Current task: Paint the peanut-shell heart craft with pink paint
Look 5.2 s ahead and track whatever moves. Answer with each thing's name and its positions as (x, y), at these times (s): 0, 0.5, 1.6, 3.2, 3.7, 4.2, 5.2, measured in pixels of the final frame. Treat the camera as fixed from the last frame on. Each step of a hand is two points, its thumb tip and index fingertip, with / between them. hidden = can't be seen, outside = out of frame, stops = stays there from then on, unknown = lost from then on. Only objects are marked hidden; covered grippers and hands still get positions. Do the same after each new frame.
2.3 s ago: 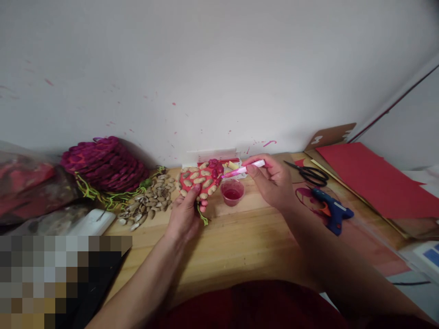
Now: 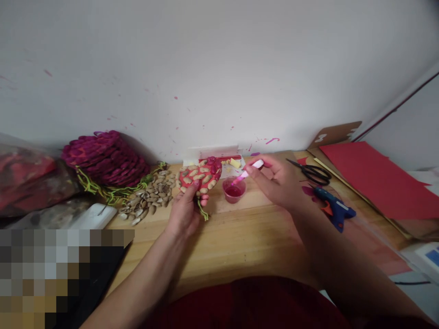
white-handled pink paintbrush: (247, 173) (242, 173) (240, 177) (239, 180) (244, 174) stops
left hand: (199, 181)/(201, 180) (200, 183)/(203, 182) (201, 183)/(202, 183) (208, 179)/(203, 183) (203, 180)/(201, 183) (199, 185)/(201, 185) (201, 184)/(201, 186)
right hand: (247, 166)/(247, 171) (243, 173)/(241, 172) (241, 177)/(237, 179) (239, 180)/(235, 183) (247, 172)/(243, 174) stops

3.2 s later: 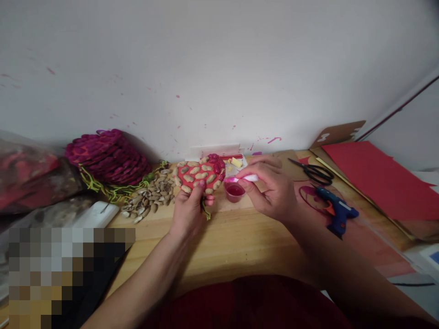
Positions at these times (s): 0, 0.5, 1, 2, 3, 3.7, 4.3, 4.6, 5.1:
red peanut-shell heart craft: (200, 174) (204, 174) stops
white-handled pink paintbrush: (241, 179) (247, 173) (247, 171) (247, 171) (251, 165) (253, 164) (253, 164) (252, 165) (249, 168)
left hand: (210, 178)/(204, 182) (205, 179)/(203, 182) (200, 184)/(202, 184) (202, 183)/(203, 185) (202, 183)/(201, 186) (205, 182)/(201, 184) (206, 180)/(202, 185) stops
right hand: (241, 179)/(237, 182) (249, 171)/(245, 173) (251, 169)/(247, 170) (250, 169)/(246, 170) (256, 163)/(252, 163) (257, 162)/(252, 162) (256, 161)/(252, 161) (256, 162)/(252, 162) (254, 164)/(250, 164)

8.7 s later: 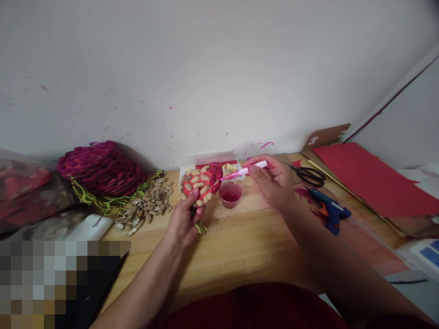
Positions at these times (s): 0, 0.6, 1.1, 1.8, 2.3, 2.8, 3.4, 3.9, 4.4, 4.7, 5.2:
red peanut-shell heart craft: (202, 181) (200, 181) (192, 179) stops
white-handled pink paintbrush: (245, 171) (244, 170) (240, 175) (239, 177) (236, 180) (242, 177) (233, 187) (242, 174) (240, 174) (241, 173) (238, 177)
right hand: (248, 166)/(245, 168) (248, 166)/(245, 167) (243, 174)/(239, 176) (240, 176)/(238, 178) (236, 181)/(233, 183) (241, 174)/(239, 177) (229, 192)/(233, 192) (241, 170)/(241, 173) (241, 172)/(238, 172) (242, 170)/(240, 171) (240, 174)/(238, 175)

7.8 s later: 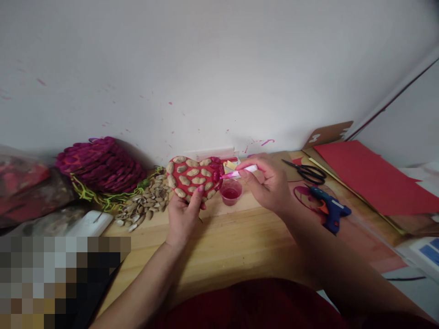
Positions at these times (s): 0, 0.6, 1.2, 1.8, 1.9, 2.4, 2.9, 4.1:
white-handled pink paintbrush: (239, 172) (238, 176) (238, 175) (238, 174) (240, 173) (233, 182) stops
right hand: (242, 170)/(239, 171) (239, 173)/(236, 176) (238, 174)/(236, 179) (240, 173)/(237, 175) (240, 173)/(237, 175) (233, 183)/(229, 187) (232, 183)/(228, 187) (229, 187)/(235, 190)

